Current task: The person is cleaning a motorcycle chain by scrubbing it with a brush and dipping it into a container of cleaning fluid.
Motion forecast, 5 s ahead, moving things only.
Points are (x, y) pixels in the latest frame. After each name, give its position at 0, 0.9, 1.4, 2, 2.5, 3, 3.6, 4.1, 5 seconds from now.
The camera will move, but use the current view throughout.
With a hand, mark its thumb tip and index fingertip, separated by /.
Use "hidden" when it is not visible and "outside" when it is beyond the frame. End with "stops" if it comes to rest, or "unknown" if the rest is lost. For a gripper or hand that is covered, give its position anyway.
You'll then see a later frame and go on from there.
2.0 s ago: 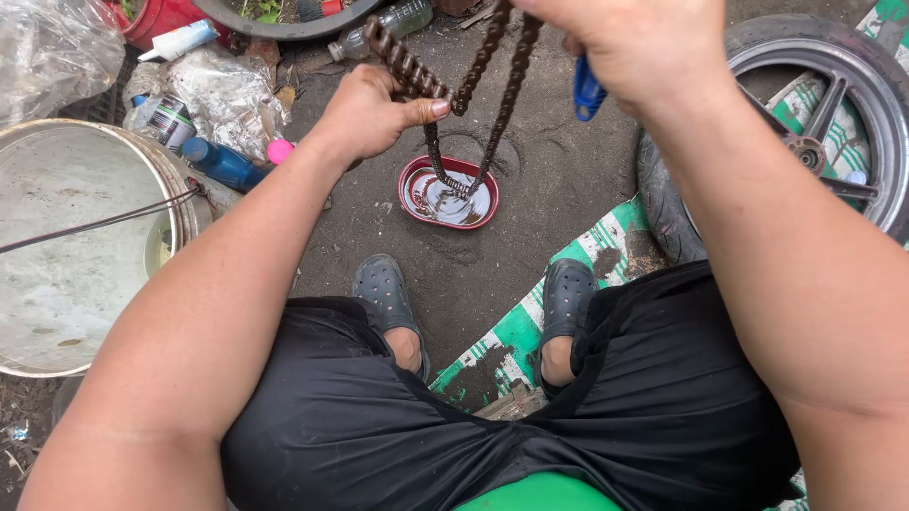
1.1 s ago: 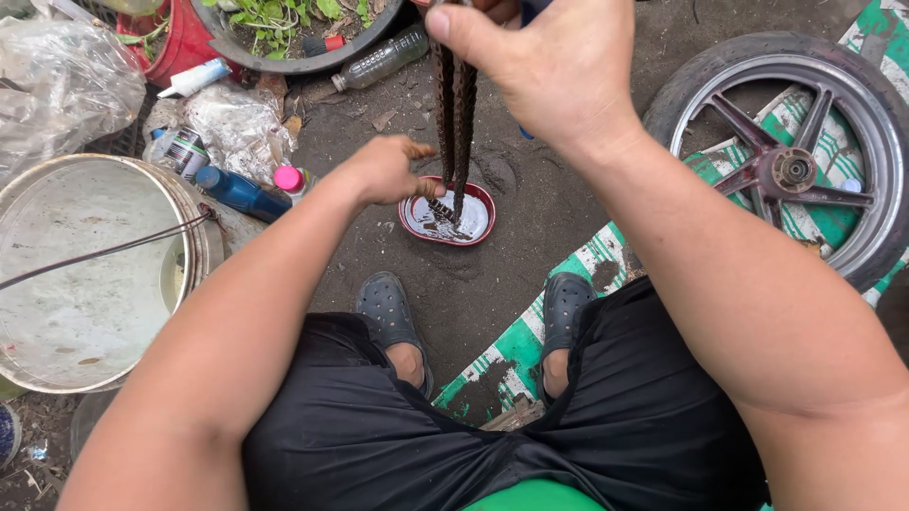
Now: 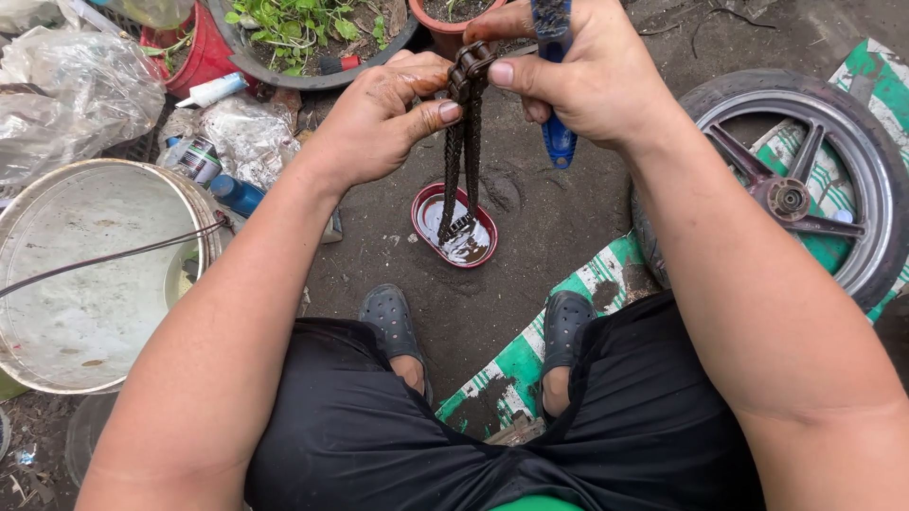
greasy motorcycle chain: (462, 135) (466, 142) (450, 147) (451, 127) (445, 161) (421, 111) (400, 29) (434, 126) (431, 177)
blue-handled scrub brush: (555, 71) (549, 74) (492, 91) (530, 106) (498, 120) (482, 245) (458, 230) (480, 237) (468, 199)
left hand: (465, 108)/(452, 113) (475, 105)/(469, 83) (445, 82)/(437, 75) (429, 117)/(429, 87) (444, 127)/(445, 107) (416, 80)/(411, 49) (400, 36)/(399, 0) (430, 108)/(436, 86) (427, 147)/(440, 128)
right hand: (489, 71)/(474, 27) (483, 81)/(482, 52) (446, 134)/(453, 112) (476, 151)/(482, 133) (508, 169)/(492, 141) (498, 273)/(496, 270) (479, 249)/(477, 243) (503, 266)/(505, 259) (477, 221)/(473, 198)

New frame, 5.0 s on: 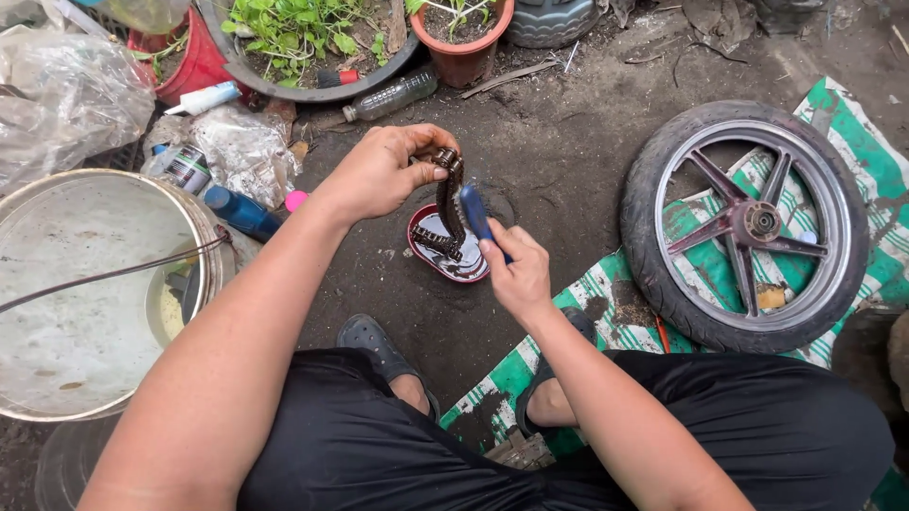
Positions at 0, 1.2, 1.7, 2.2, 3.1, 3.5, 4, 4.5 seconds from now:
greasy motorcycle chain: (449, 199) (453, 206) (451, 202) (452, 198) (455, 187) (456, 187) (455, 185) (460, 174)
blue-handled scrub brush: (479, 220) (483, 210) (483, 207) (487, 190) (494, 190) (489, 201) (511, 165) (518, 174)
left hand: (447, 170)/(459, 152) (453, 182)/(462, 171) (447, 176)/(459, 164) (445, 168)/(453, 150) (441, 167)/(453, 144) (442, 158)/(454, 133) (441, 155)/(451, 127) (448, 146)/(454, 120)
right hand: (487, 241)/(484, 219) (486, 231)/(486, 208) (487, 229)/(488, 208) (486, 215)/(489, 188) (490, 210)/(494, 186) (483, 222)/(491, 197) (498, 189)/(504, 160) (461, 215)/(490, 171)

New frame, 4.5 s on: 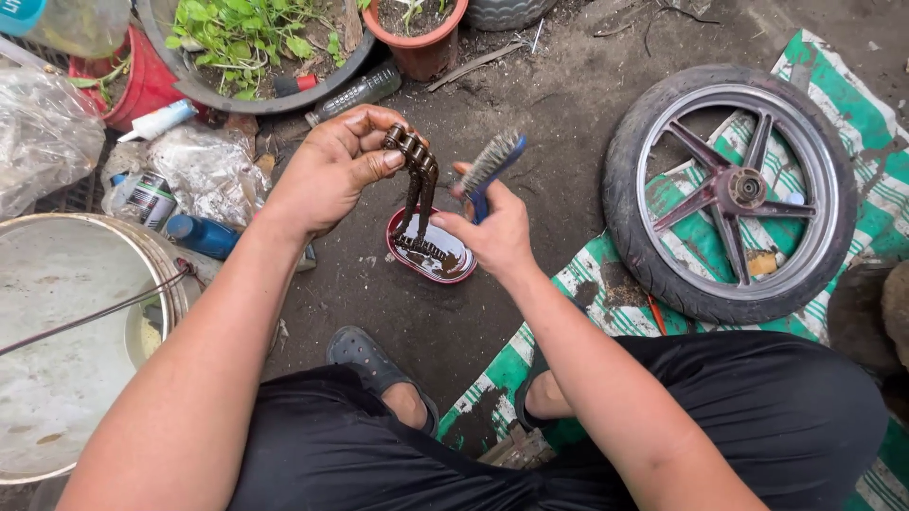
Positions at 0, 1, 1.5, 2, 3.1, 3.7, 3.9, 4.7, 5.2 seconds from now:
greasy motorcycle chain: (422, 182) (449, 212) (437, 200) (417, 216) (415, 219) (419, 200) (411, 192) (417, 174) (426, 176)
blue-handled scrub brush: (486, 173) (505, 121) (506, 147) (446, 182) (445, 196) (450, 157) (442, 211) (440, 207) (449, 211)
left hand: (405, 154)/(408, 126) (463, 196)/(457, 149) (438, 179)/(440, 156) (417, 196)/(414, 176) (420, 201)/(414, 185) (417, 181)/(416, 156) (399, 159)/(398, 132) (389, 142)/(383, 109) (385, 137)/(380, 102)
right hand: (431, 222)/(456, 172) (446, 187)/(453, 159) (491, 193)/(490, 169) (468, 212)/(454, 187) (465, 223)/(451, 201) (470, 186)/(456, 158) (459, 232)/(451, 209) (453, 224)/(444, 201) (463, 228)/(456, 207)

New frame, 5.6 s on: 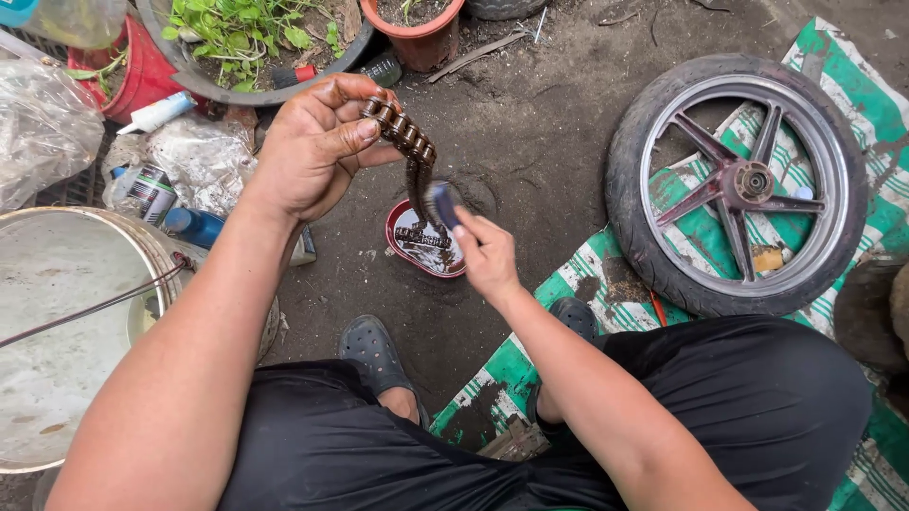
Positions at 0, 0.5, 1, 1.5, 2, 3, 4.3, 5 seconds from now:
greasy motorcycle chain: (418, 168) (411, 157) (458, 192) (444, 208) (428, 202) (416, 200) (409, 174) (449, 171)
blue-handled scrub brush: (443, 209) (463, 142) (534, 125) (495, 143) (464, 184) (443, 190) (441, 203) (522, 130)
left hand: (379, 129)/(376, 95) (370, 130)/(362, 97) (442, 203)/(452, 158) (450, 182)/(457, 155) (429, 176)/(436, 155) (413, 167)/(417, 143) (406, 140)/(405, 113) (413, 195)/(418, 172)
right hand: (459, 226)/(454, 206) (437, 186)/(444, 171) (481, 176)/(490, 152) (476, 192)/(478, 156) (474, 217)/(469, 191) (453, 217)/(446, 191) (445, 222)/(442, 194) (465, 180)/(477, 156)

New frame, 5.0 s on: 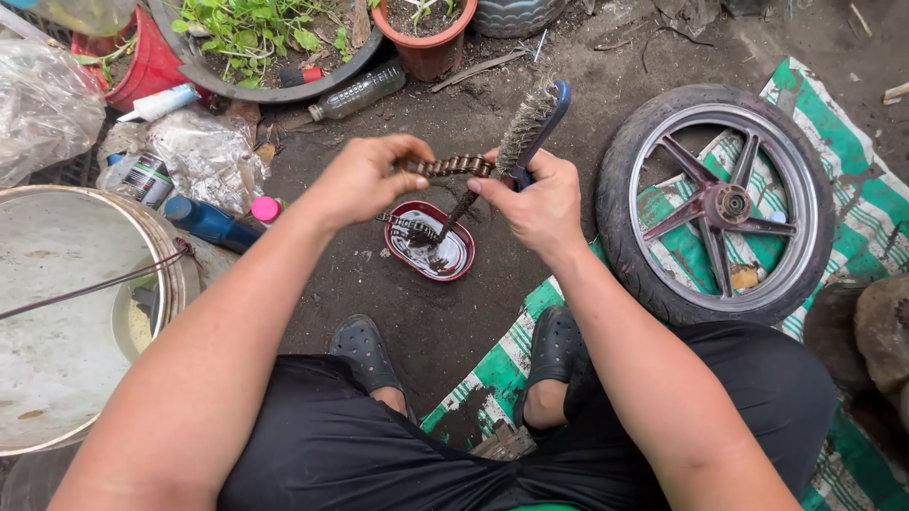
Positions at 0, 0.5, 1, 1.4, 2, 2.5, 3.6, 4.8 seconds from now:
greasy motorcycle chain: (457, 173) (452, 203) (421, 195) (432, 202) (429, 194) (430, 199) (433, 196) (441, 168)
blue-handled scrub brush: (528, 138) (528, 133) (457, 149) (455, 160) (475, 167) (467, 151) (472, 156) (485, 160)
left hand: (421, 195)/(427, 173) (467, 183)/(470, 153) (443, 181)/(446, 157) (441, 182)/(445, 164) (433, 172)/(436, 155) (432, 178)/(434, 157) (437, 177)/(439, 157) (439, 132)/(435, 105)
right hand: (473, 182)/(485, 160) (464, 182)/(479, 163) (475, 197)/(463, 162) (468, 199)/(458, 167) (477, 202)/(474, 168) (472, 186)/(473, 148) (473, 192)/(474, 158) (474, 197)/(473, 164)

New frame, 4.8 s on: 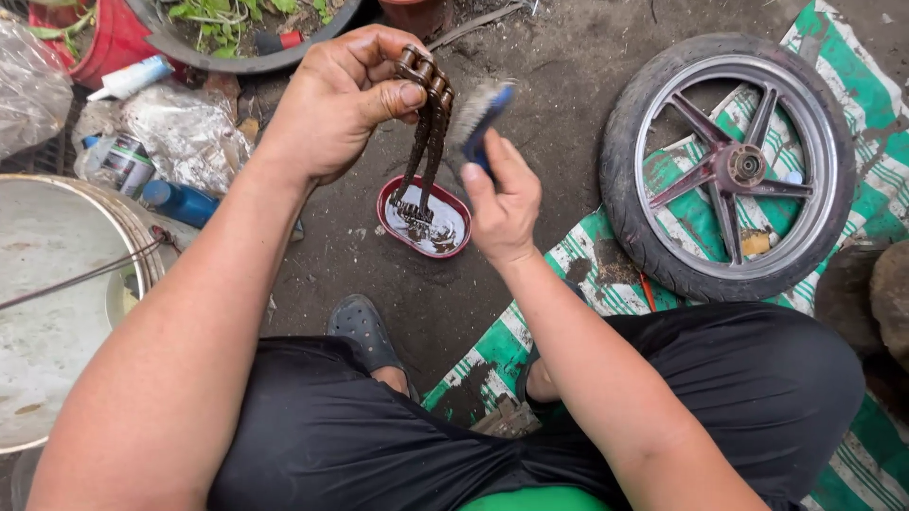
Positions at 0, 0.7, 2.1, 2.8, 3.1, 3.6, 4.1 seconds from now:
greasy motorcycle chain: (432, 139) (424, 126) (460, 178) (427, 146) (423, 145) stops
blue-handled scrub brush: (481, 128) (482, 169) (561, 83) (461, 109) (471, 119) (464, 106) (456, 120)
left hand: (428, 98)/(423, 66) (410, 82)/(407, 44) (491, 157)/(489, 107) (427, 108)/(432, 73) (423, 107)/(426, 73) (422, 107)/(428, 74) (413, 100)/(418, 63)
right hand: (471, 169)/(469, 132) (466, 198)/(473, 168) (475, 142)/(497, 103) (466, 154)/(467, 104) (474, 169)/(475, 122) (471, 155)/(473, 104) (457, 167)/(453, 112)

